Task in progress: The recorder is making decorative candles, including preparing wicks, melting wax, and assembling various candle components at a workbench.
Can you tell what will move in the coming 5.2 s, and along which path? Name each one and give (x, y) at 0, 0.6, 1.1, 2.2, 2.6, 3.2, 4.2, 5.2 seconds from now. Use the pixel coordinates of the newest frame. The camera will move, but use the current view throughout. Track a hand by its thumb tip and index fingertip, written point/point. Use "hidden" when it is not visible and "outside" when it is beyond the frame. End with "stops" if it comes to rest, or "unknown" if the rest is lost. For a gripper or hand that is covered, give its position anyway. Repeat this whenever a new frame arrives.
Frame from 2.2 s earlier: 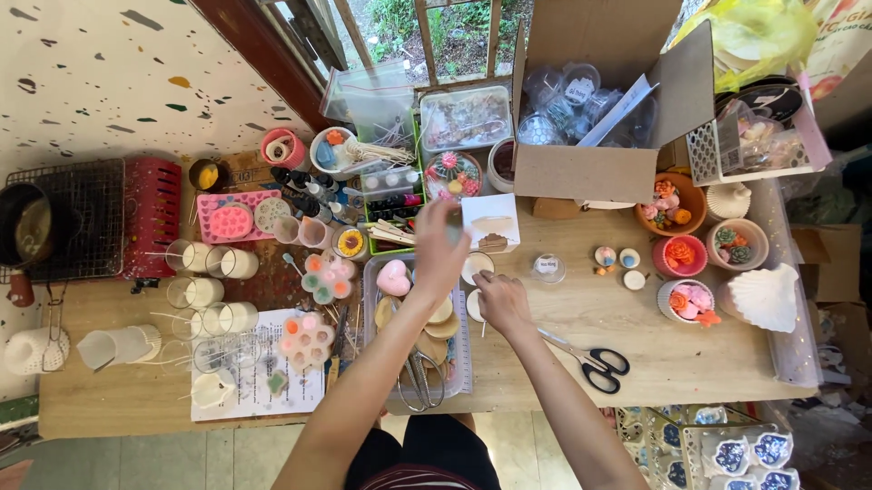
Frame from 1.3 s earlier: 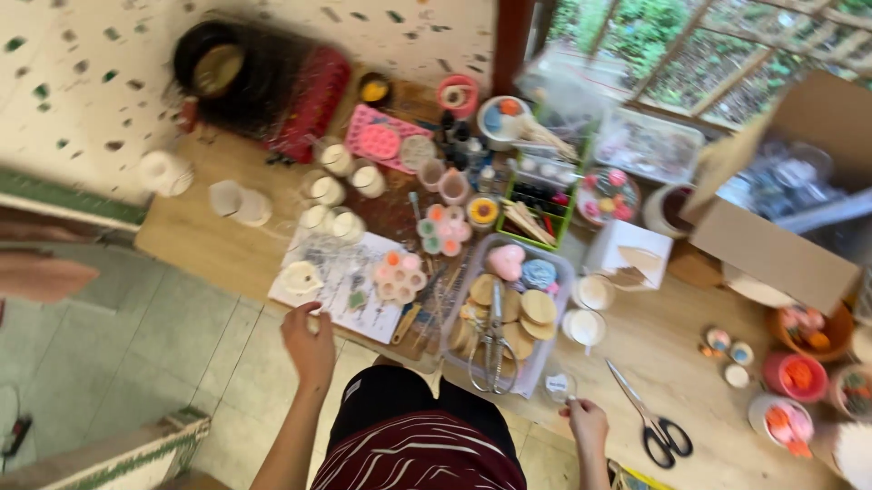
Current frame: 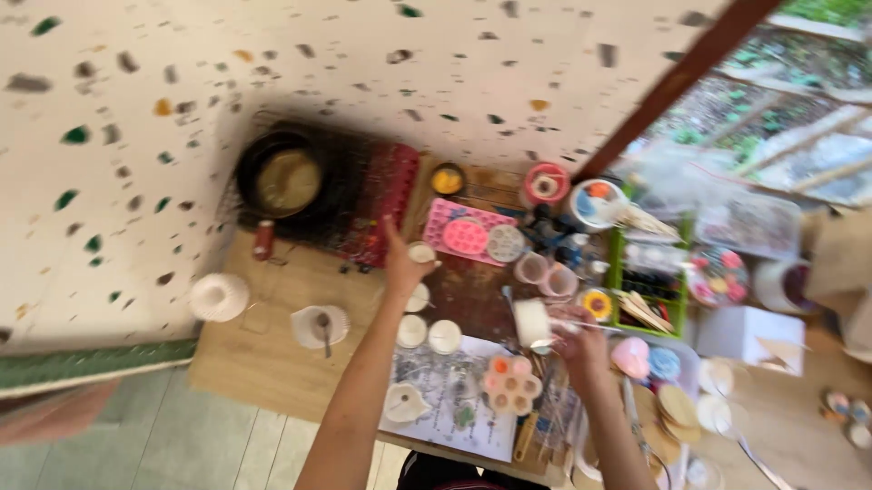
black-handled scissors: outside outside outside outside outside outside outside (522, 416)
white candle in glass: (421, 255) (403, 241) (617, 359) (863, 486) (794, 430) (744, 404) (736, 398) (736, 398)
white candle in glass: (533, 324) (853, 407) (769, 347) (745, 361) stops
left hand: (439, 261)/(383, 216) (426, 247)/(406, 229) (619, 343)/(623, 322) outside (707, 342)/(706, 336) (461, 419)/(462, 401) (368, 355)/(373, 345) (391, 299)/(394, 291)
right hand: (567, 323)/(567, 307) (865, 416)/outside (752, 354)/(791, 336) outside (792, 435)/(836, 424) (726, 407)/(775, 396) outside (483, 350)/(490, 345)

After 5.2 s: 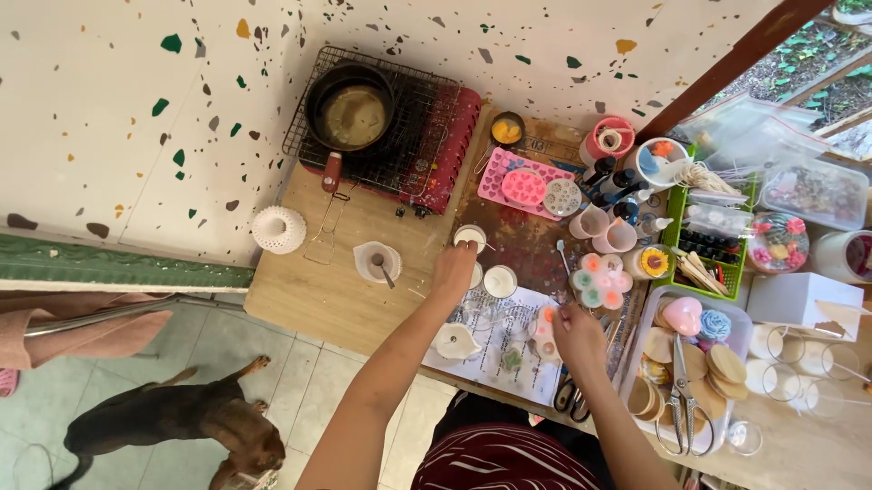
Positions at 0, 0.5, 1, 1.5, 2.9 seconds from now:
white candle in glass: (500, 282) (517, 268) (714, 325) outside (823, 366)
white candle in glass: (470, 240) (471, 241) (468, 228) (517, 216) (828, 420)
white candle in glass: (471, 274) (474, 274) (470, 263) (519, 255) (823, 461)
left hand: (465, 256)/(468, 249) (471, 259)/(471, 261) (468, 243)/(469, 244) (504, 230)/(511, 225) (843, 456)/(841, 456)
right hand: (556, 314)/(561, 311) (545, 271)/(539, 277) (763, 371)/(744, 370) outside outside

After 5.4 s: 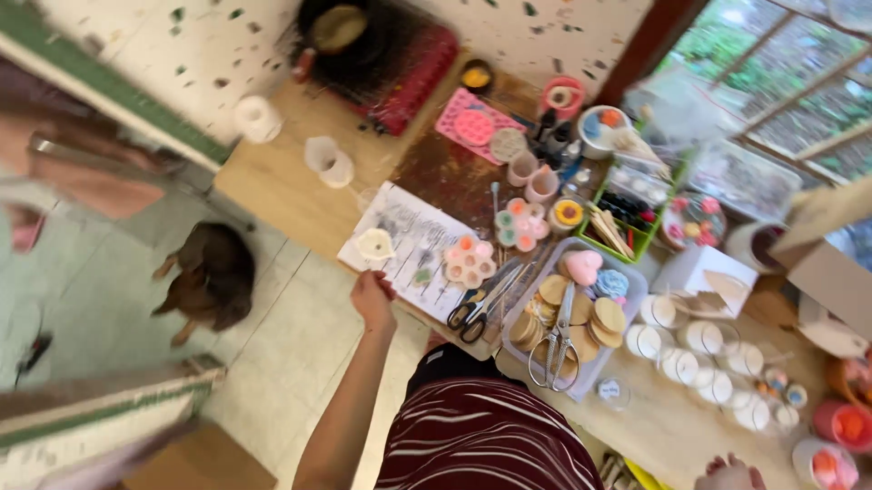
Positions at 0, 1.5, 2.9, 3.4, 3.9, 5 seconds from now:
sunflower-topped candle in glass: (567, 214) (567, 214) (636, 258) (731, 466) (819, 475) (804, 412)
left hand: (369, 272)/(382, 275) (446, 235)/(421, 224) (376, 235)/(384, 229) (455, 240)/(468, 242) (453, 270)/(465, 267) (348, 259)/(360, 257)
right hand: (742, 473)/(755, 478) (650, 373)/(709, 364) (642, 283)/(670, 267) (730, 469)/(728, 471) (753, 451)/(807, 476) unknown

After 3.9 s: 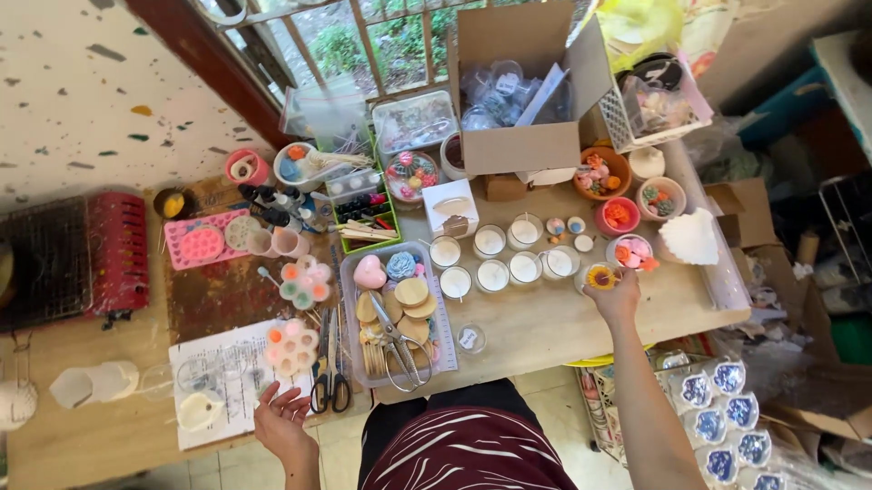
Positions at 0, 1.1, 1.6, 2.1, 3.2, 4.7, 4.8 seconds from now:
clear round plastic container with label: (470, 338) (470, 338) (470, 338) (470, 338) (504, 322) (223, 385) (232, 401)
sunflower-topped candle in glass: (598, 279) (569, 252) stops
left hand: (263, 401)/(278, 384) (176, 483)/(190, 468) (178, 414)/(173, 407) (193, 385)/(191, 369) (143, 405)/(125, 398) (188, 358)/(209, 366) (197, 374)/(219, 373)

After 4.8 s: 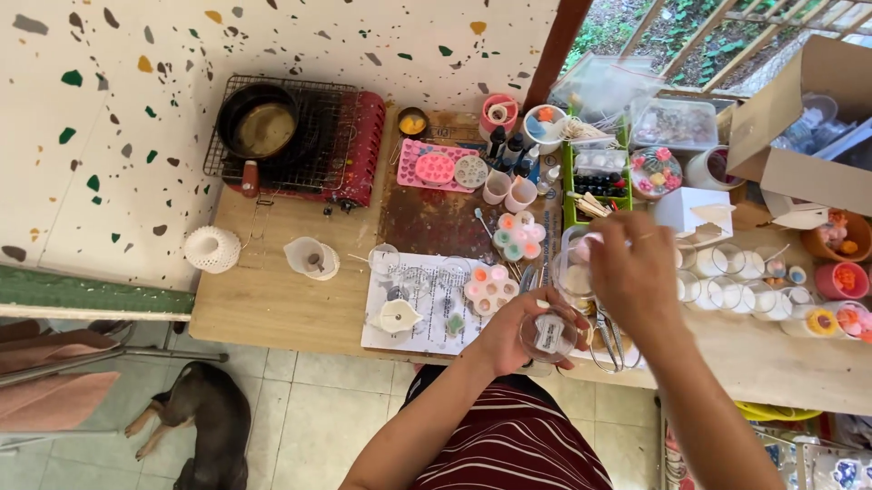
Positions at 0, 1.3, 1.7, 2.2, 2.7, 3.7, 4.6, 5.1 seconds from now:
clear round plastic container with label: (549, 335) (534, 322) (531, 324) (477, 297) (398, 283) (689, 343) (778, 160) hidden
small printed label sticker: hidden hidden hidden (526, 283) (495, 323) hidden hidden hidden
left hand: (542, 299)/(560, 306) (529, 278)/(543, 296) (525, 283)/(533, 290) (466, 262)/(487, 279) (380, 257)/(392, 261) (687, 321)/(687, 322) (432, 424)/(447, 411) (365, 355)/(376, 344)
right hand: (591, 247)/(592, 239) (572, 320)/(555, 298) (538, 329)/(536, 317) (540, 294)/(530, 280) (492, 327)/(496, 316) (714, 360)/(714, 337) (767, 148)/(784, 138) (517, 316)/(516, 312)

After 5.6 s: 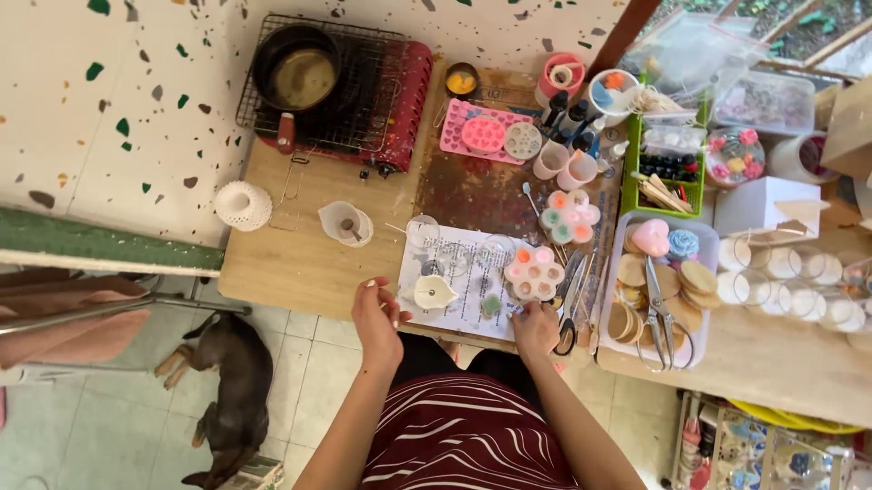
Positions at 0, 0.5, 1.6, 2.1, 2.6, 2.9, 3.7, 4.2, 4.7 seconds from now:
small printed label sticker: (519, 312) (513, 314) (581, 329) (727, 475) outside outside outside outside outside
left hand: (370, 286)/(385, 284) (507, 321)/(512, 305) (586, 342)/(595, 330) outside/(747, 484) outside outside outside outside outside
right hand: (511, 316)/(526, 310) (513, 328)/(514, 311) (606, 355)/(599, 344) outside/(738, 484) outside outside outside outside outside

